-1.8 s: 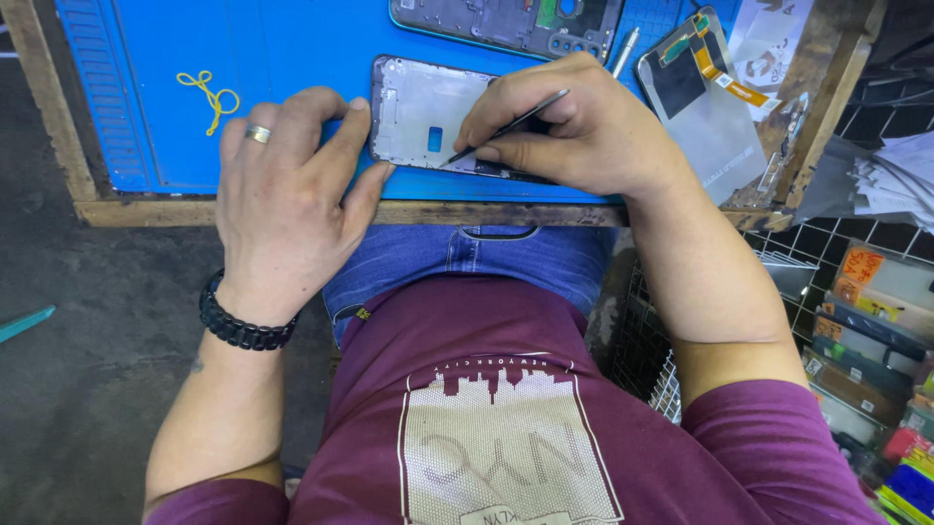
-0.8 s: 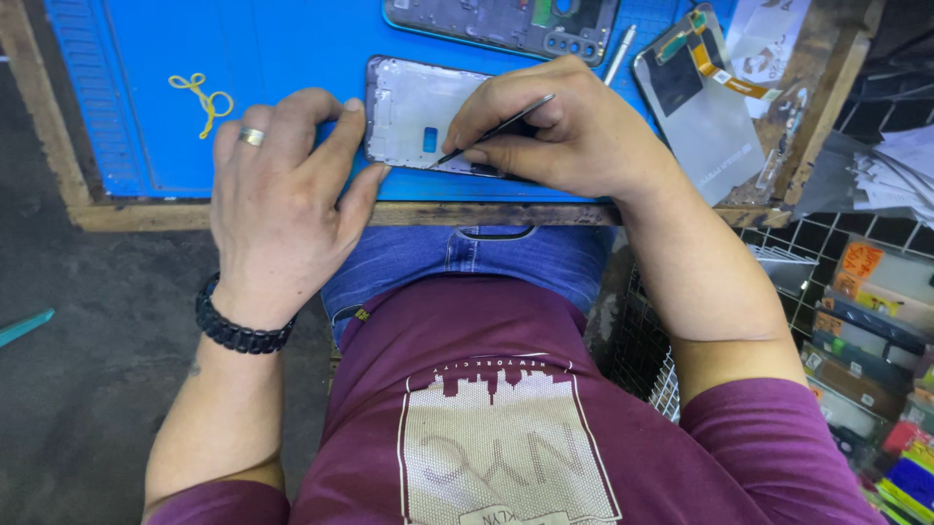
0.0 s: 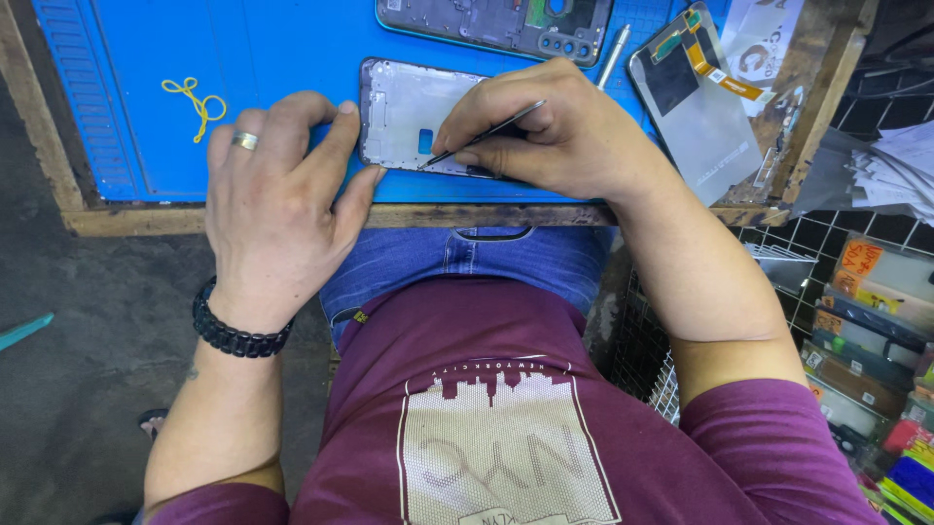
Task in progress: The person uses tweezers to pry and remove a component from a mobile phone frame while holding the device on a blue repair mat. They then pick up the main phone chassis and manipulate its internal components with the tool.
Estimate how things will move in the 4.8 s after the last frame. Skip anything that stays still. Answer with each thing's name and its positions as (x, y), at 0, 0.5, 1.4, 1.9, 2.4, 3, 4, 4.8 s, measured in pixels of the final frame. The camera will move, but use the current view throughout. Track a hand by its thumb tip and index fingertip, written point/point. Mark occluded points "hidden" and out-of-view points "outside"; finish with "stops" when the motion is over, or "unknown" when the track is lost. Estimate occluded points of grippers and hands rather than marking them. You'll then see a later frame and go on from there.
black curved tweezers: (486, 133) (484, 131) (483, 130) (484, 134) (479, 136) (469, 126) (471, 81) (460, 72)
left hand: (376, 172)/(356, 113) (375, 170)/(352, 112) (373, 174)/(351, 112) (376, 175)/(355, 114) (373, 176)/(350, 119) (373, 172)/(351, 115) (404, 179)/(398, 173) (413, 172)/(408, 169)
right hand: (468, 158)/(451, 142) (469, 158)/(451, 141) (462, 158)/(446, 144) (463, 159)/(449, 145) (458, 158)/(444, 145) (449, 153)/(433, 135) (447, 118)/(436, 98) (432, 111)/(427, 97)

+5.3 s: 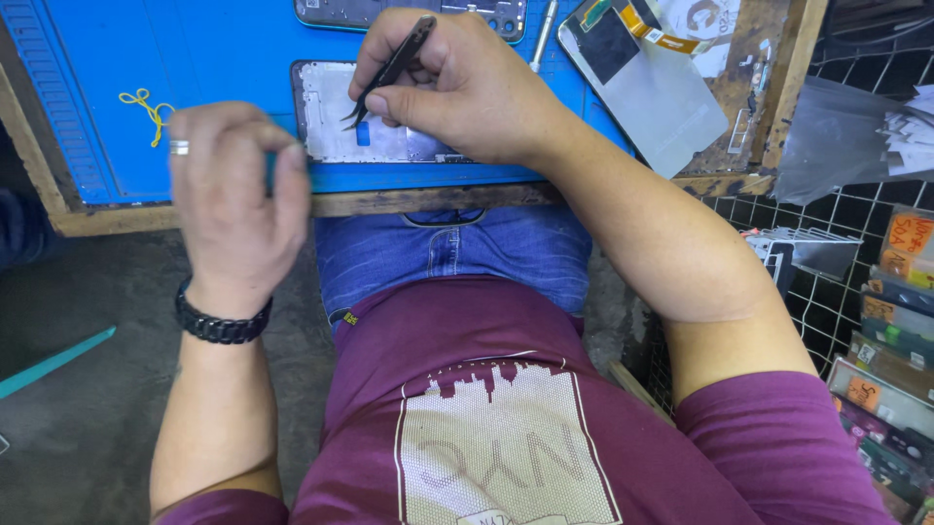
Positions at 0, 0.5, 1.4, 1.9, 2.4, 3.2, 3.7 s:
black curved tweezers: (391, 69) (392, 105) (396, 95) (402, 80) (411, 91) (408, 91) (412, 79)
left hand: (294, 152)/(283, 155) (259, 167)/(248, 173) (325, 167)/(320, 156) (331, 169)/(333, 158) (342, 164)/(333, 162) (364, 176)/(359, 160) (287, 191)/(280, 197)
right hand: (369, 106)/(363, 91) (383, 135)/(362, 124) (380, 130)/(366, 119) (384, 116)/(371, 104) (395, 129)/(395, 115) (391, 133)/(389, 120) (391, 120)/(384, 104)

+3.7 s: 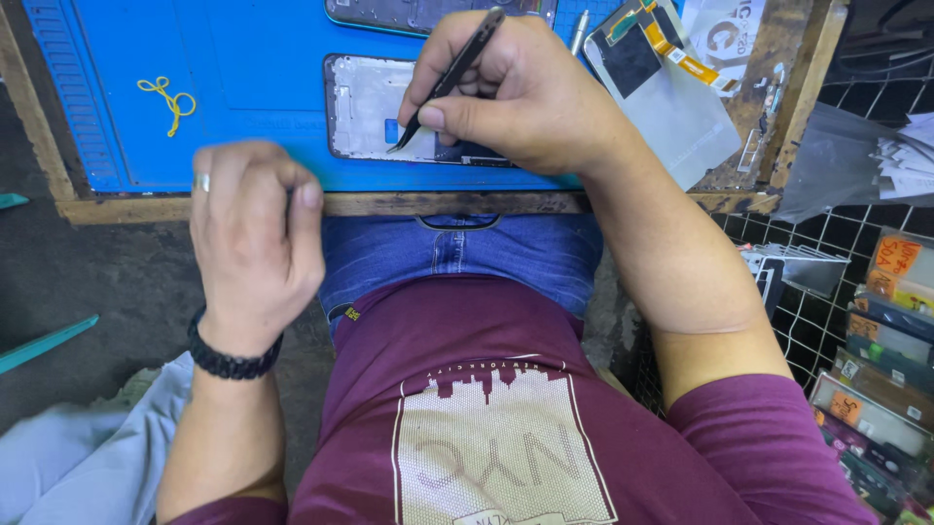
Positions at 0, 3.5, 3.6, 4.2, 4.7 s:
black curved tweezers: (450, 77) (610, 15) (610, 45) (482, 70) (437, 37)
silver and black phone frame: (432, 111) (374, 127) (366, 117) (343, 106) (323, 112)
phone motherboard: hidden hidden (438, 123) (373, 136) (373, 136)
left hand: (312, 184)/(307, 191) (280, 157)/(263, 133) (270, 156)/(250, 133) (243, 163)/(234, 142) (261, 202)/(239, 175)
right hand: (425, 117)/(419, 101) outside/(593, 11) (601, 13)/(581, 30) (470, 104)/(448, 81) (419, 76)/(393, 55)

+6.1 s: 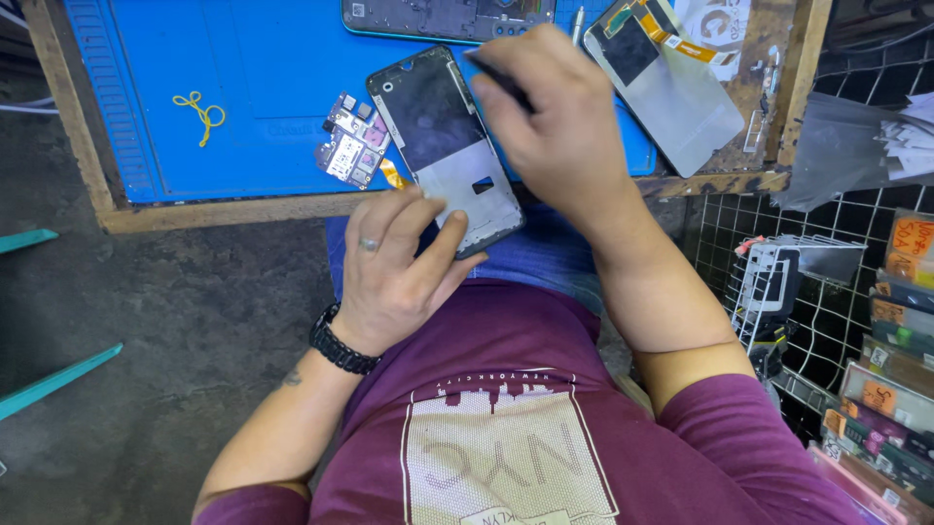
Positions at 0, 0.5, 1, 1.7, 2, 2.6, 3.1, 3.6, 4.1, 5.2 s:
black curved tweezers: (504, 83) (643, 175) (615, 231) (613, 233) (615, 231) (600, 220) (582, 210) (534, 132) (508, 88) (505, 82)
silver and black phone frame: (445, 152) (450, 128) (453, 124) (455, 122) (455, 121) (455, 121) (454, 126) (451, 123) (455, 129) (452, 132)
left hand: (474, 260)/(460, 218) (505, 232)/(499, 185) (506, 234)/(499, 190) (514, 233)/(501, 192) (516, 234)/(503, 194) (512, 234)/(502, 195) (508, 234)/(501, 196) stops
right hand: (479, 80)/(486, 58) (656, 168)/(641, 110) (576, 214)/(593, 196) (577, 214)/(585, 200) (577, 210)/(588, 196) (563, 194)/(572, 185) (545, 180)/(554, 170) (488, 80)/(487, 64) (456, 38)/(452, 17) (464, 54)/(461, 36)

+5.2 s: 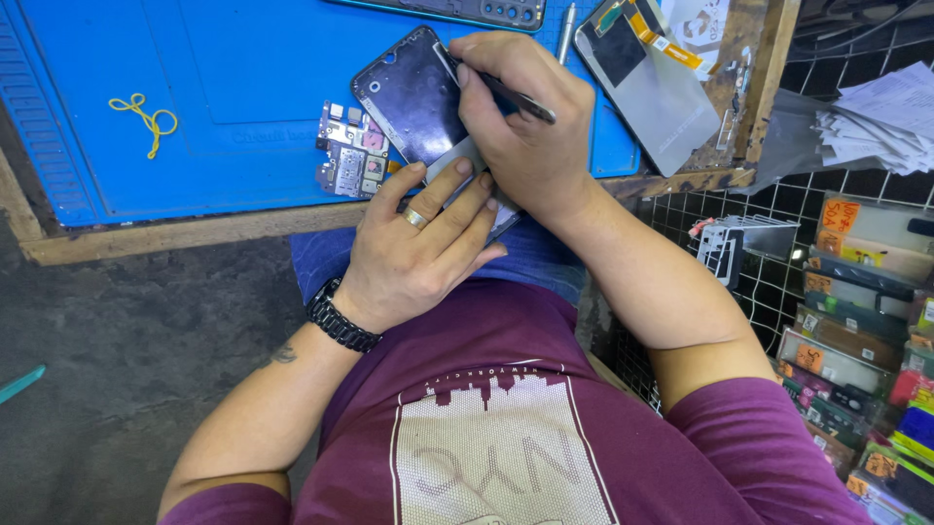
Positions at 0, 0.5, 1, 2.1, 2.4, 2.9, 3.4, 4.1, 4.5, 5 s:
black curved tweezers: (504, 90) (491, 86) (498, 63) (511, 52) (569, 85) (585, 191) (610, 206) (605, 188) (574, 203) (568, 210)
silver and black phone frame: (442, 139) (438, 142) (441, 138) (438, 138) (443, 137) (441, 131) (439, 127) (435, 120) (442, 117) (443, 126)
left hand: (495, 244)/(489, 207) (495, 245)/(485, 209) (492, 246)/(486, 209) (491, 243)/(485, 208) (493, 243)/(487, 206) (491, 243)/(488, 207) (495, 249)/(489, 200) (486, 268)/(474, 226) (480, 239)/(501, 211) (502, 233)/(505, 218)
right hand: (460, 59)/(458, 42) (440, 43)/(438, 23) (432, 23)/outside (441, 18)/outside (515, 71)/(529, 50) (547, 176)/(553, 164) (558, 220)/(568, 198) (569, 192)/(571, 177) (546, 197)/(546, 184) (539, 208)/(534, 187)

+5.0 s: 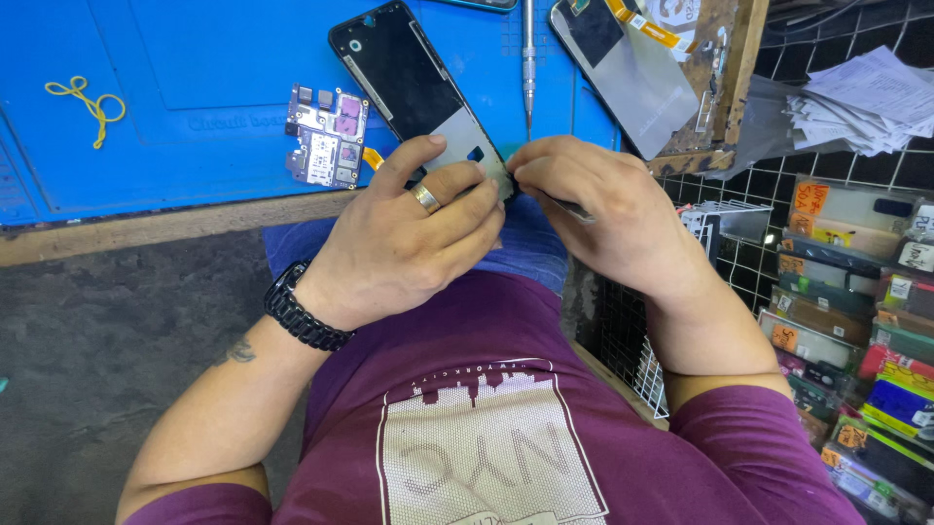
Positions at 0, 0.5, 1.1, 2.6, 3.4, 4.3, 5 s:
black curved tweezers: (558, 201) (545, 180) (555, 206) (557, 214) (570, 211) (560, 217) (553, 208)
right hand: (527, 199)/(523, 178) (522, 182)/(516, 161) (527, 197)/(521, 180) (516, 177)/(529, 172) (528, 181)/(535, 175) (516, 177)/(527, 171) (513, 170)/(521, 163)

